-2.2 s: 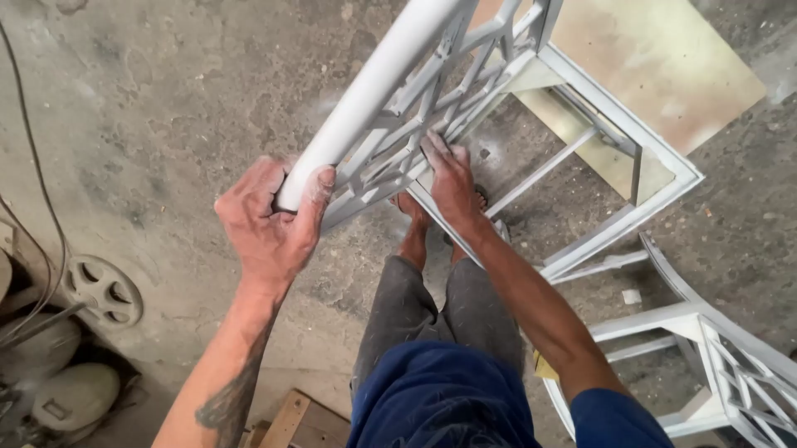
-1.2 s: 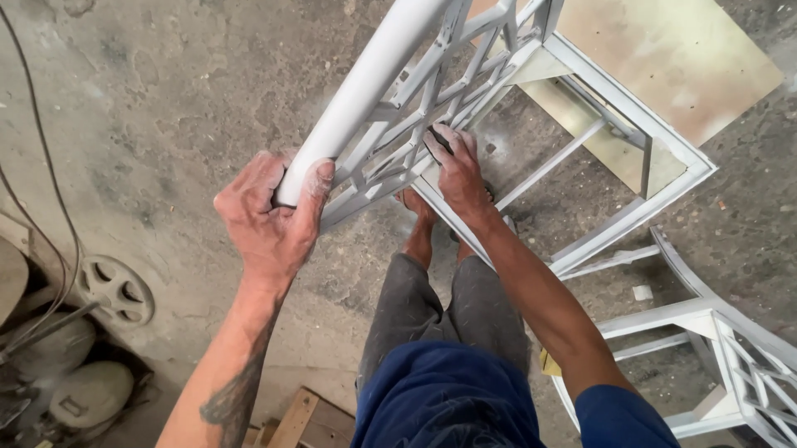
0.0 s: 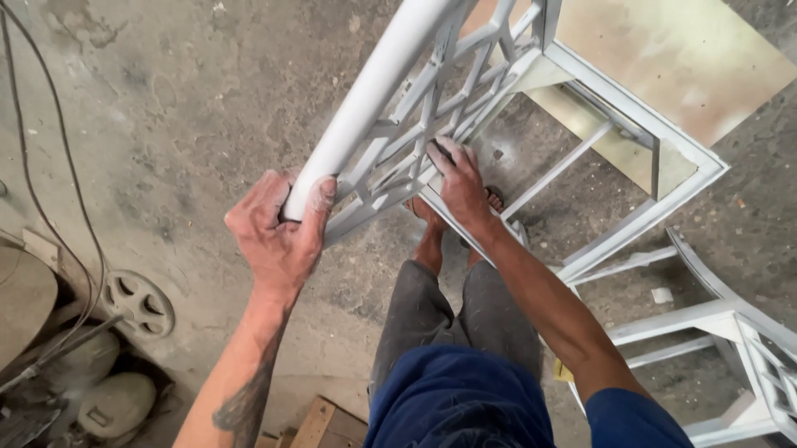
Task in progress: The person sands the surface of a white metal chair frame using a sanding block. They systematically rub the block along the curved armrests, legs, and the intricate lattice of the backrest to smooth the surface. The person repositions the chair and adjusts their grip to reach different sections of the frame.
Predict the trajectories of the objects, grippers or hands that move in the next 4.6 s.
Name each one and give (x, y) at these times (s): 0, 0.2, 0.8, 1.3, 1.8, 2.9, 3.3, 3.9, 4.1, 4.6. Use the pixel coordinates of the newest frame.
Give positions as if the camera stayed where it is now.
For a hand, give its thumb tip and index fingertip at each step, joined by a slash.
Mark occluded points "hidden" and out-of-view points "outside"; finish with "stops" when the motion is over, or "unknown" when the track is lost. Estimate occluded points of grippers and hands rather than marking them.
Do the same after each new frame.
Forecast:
white lattice-back chair frame: (486, 105) (488, 103) (485, 101) (482, 96) (466, 111) (337, 157) (332, 163) (354, 164) (356, 161) (360, 192)
dark dusty sanding pad: (443, 152) (482, 143) (438, 149) (440, 143) (459, 139) (472, 131) (475, 142) (448, 149) (450, 147) (443, 176)
left hand: (327, 179)/(309, 191) (326, 181)/(310, 193) (324, 180)/(308, 192) (328, 179)/(312, 189) (328, 181)/(311, 189) (326, 189)/(300, 182) (326, 189)/(299, 189) (325, 191)/(301, 178) (328, 189)/(302, 179) (303, 201)/(314, 185)
right hand: (441, 161)/(425, 144) (483, 146)/(476, 129) (442, 161)/(433, 144) (449, 151)/(436, 137) (458, 145)/(449, 134) (465, 128)/(474, 126) (471, 140)/(476, 143) (453, 153)/(444, 133) (457, 148)/(449, 131) (446, 184)/(427, 170)

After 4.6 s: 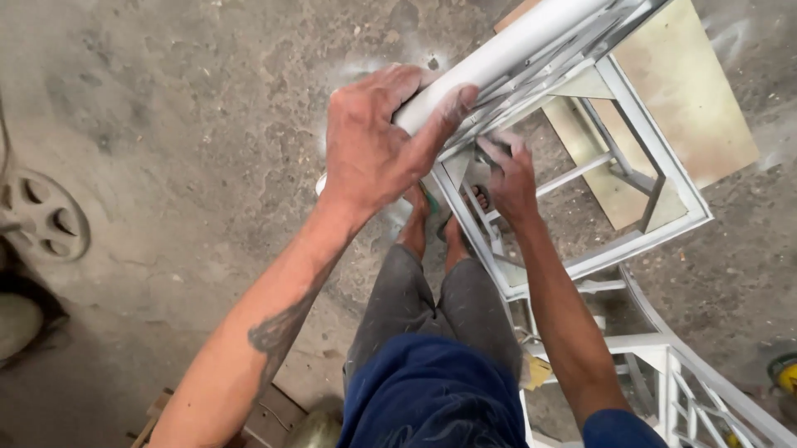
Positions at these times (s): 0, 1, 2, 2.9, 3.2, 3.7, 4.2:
white lattice-back chair frame: (529, 106) (540, 154) (425, 148) (499, 141) (501, 139) (451, 63) (448, 21)
dark dusty sanding pad: (493, 149) (485, 225) (432, 177) (425, 162) (471, 209) (459, 234) (378, 175)
left hand: (469, 95)/(451, 91) (327, 181)/(345, 171) (362, 155)/(392, 119) (380, 147)/(403, 137) (378, 156)/(390, 141) (320, 190)/(352, 153) (303, 154)/(361, 142)
right hand: (495, 158)/(478, 139) (476, 240)/(485, 209) (414, 183)/(419, 160) (398, 166)/(409, 157) (456, 212)/(459, 211) (463, 244)/(475, 223) (368, 187)/(403, 170)

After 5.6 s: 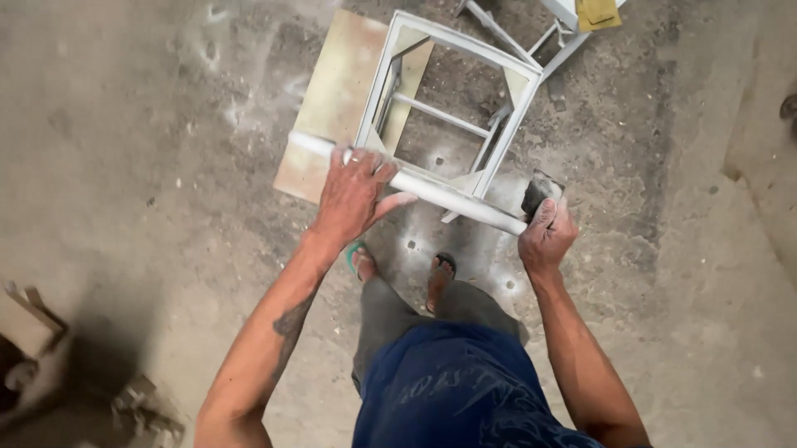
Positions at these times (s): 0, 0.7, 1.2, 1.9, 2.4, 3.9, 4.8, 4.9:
white lattice-back chair frame: (423, 168) (469, 40) outside outside outside outside outside outside
dark dusty sanding pad: (540, 197) (689, 13) outside outside outside outside outside outside
left hand: (413, 202)/(398, 167) outside outside outside outside outside outside outside
right hand: (554, 202)/(543, 216) (700, 20)/(678, 39) outside outside outside outside outside outside

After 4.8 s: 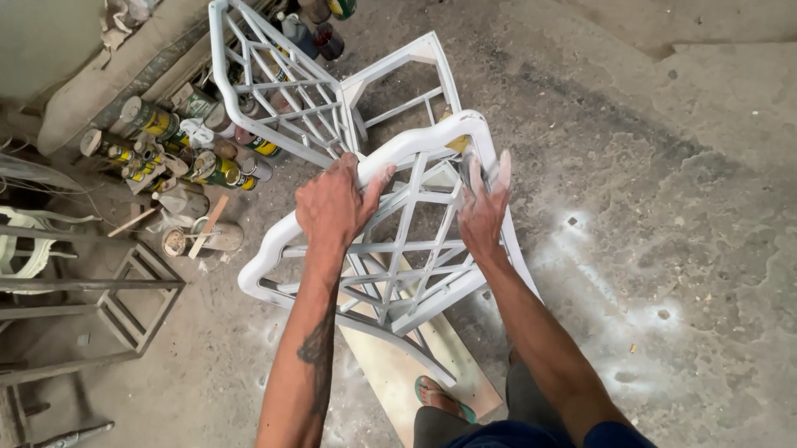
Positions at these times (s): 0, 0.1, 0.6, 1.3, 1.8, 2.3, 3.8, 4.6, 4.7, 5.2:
white lattice-back chair frame: (396, 249) (395, 251) (398, 253) (386, 263) (387, 264) (388, 260) (390, 256) (392, 268) (393, 268) (394, 274)
dark dusty sanding pad: (474, 172) (472, 170) (483, 197) (493, 190) (477, 189) (467, 202) (472, 205) (483, 196) (483, 193) (494, 201)
left hand: (386, 179)/(355, 181) (388, 177)/(356, 181) (384, 178)/(354, 182) (387, 183)/(358, 183) (385, 186)/(356, 183) (389, 183)/(356, 185) (388, 176)/(356, 180) (396, 191)/(361, 193) (398, 192)/(361, 194) (402, 203)/(367, 203)
right hand: (466, 181)/(471, 156) (465, 179)/(469, 154) (477, 206)/(476, 181) (484, 193)/(484, 170) (457, 197)/(464, 177) (456, 207)/(460, 187) (461, 213)/(457, 193) (476, 195)/(479, 177) (475, 191)/(481, 176) (485, 185)/(489, 183)

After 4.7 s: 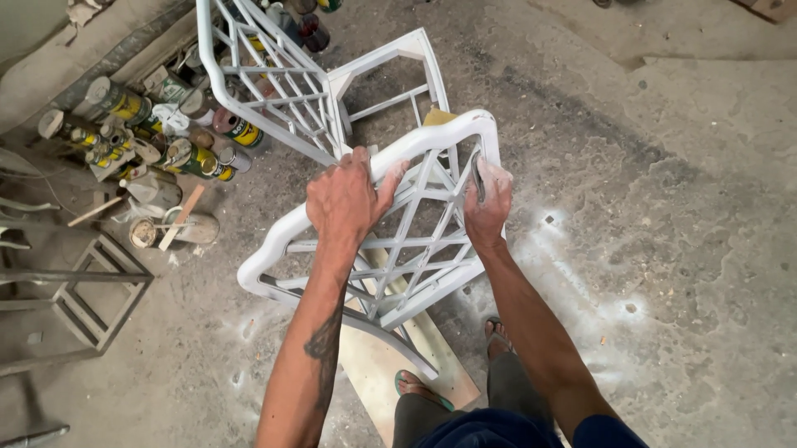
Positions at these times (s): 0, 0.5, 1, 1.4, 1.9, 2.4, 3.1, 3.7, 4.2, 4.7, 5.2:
dark dusty sanding pad: (481, 178) (492, 186) (494, 182) (493, 186) (496, 183) (499, 188) (498, 180) (501, 185) (500, 177) (499, 173) (494, 169)
left hand: (404, 168)/(365, 171) (409, 178)/(372, 179) stops
right hand: (473, 175)/(479, 160) (483, 170)/(487, 168) (486, 171)/(489, 168) (487, 175)/(491, 173) (487, 170)/(492, 168) (490, 177)/(494, 175) (488, 169)/(496, 166) (492, 169)/(495, 177) (494, 159)/(495, 167) (494, 154)/(494, 161) (490, 152)/(489, 157)

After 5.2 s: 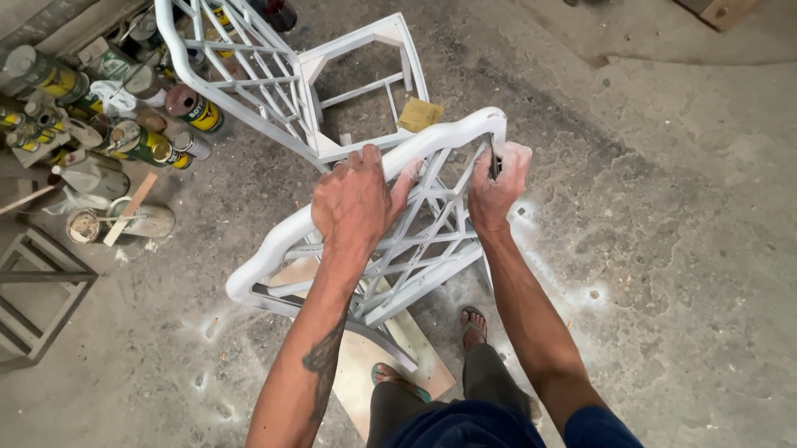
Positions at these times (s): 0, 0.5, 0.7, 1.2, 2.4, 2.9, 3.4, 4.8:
white lattice-back chair frame: (389, 249) (385, 248) (387, 248) (394, 245) (413, 270) (427, 265) (425, 261) (422, 259)
dark dusty sanding pad: (496, 162) (493, 172) (497, 164) (469, 145) (494, 184) (480, 143) (477, 132) (483, 139)
left hand: (419, 171)/(372, 172) (420, 170)/(372, 169) (420, 169)/(372, 168) (416, 147)/(401, 135) (493, 173)/(485, 167) (475, 135)/(467, 128) (476, 119)/(481, 121) (493, 122)/(482, 124)
right hand: (491, 144)/(491, 150) (493, 156)/(489, 163) (494, 148)/(493, 158) (448, 145)/(454, 132) (454, 105)/(473, 136) (443, 100)/(444, 112) (440, 89)/(438, 110) (449, 94)/(442, 110)

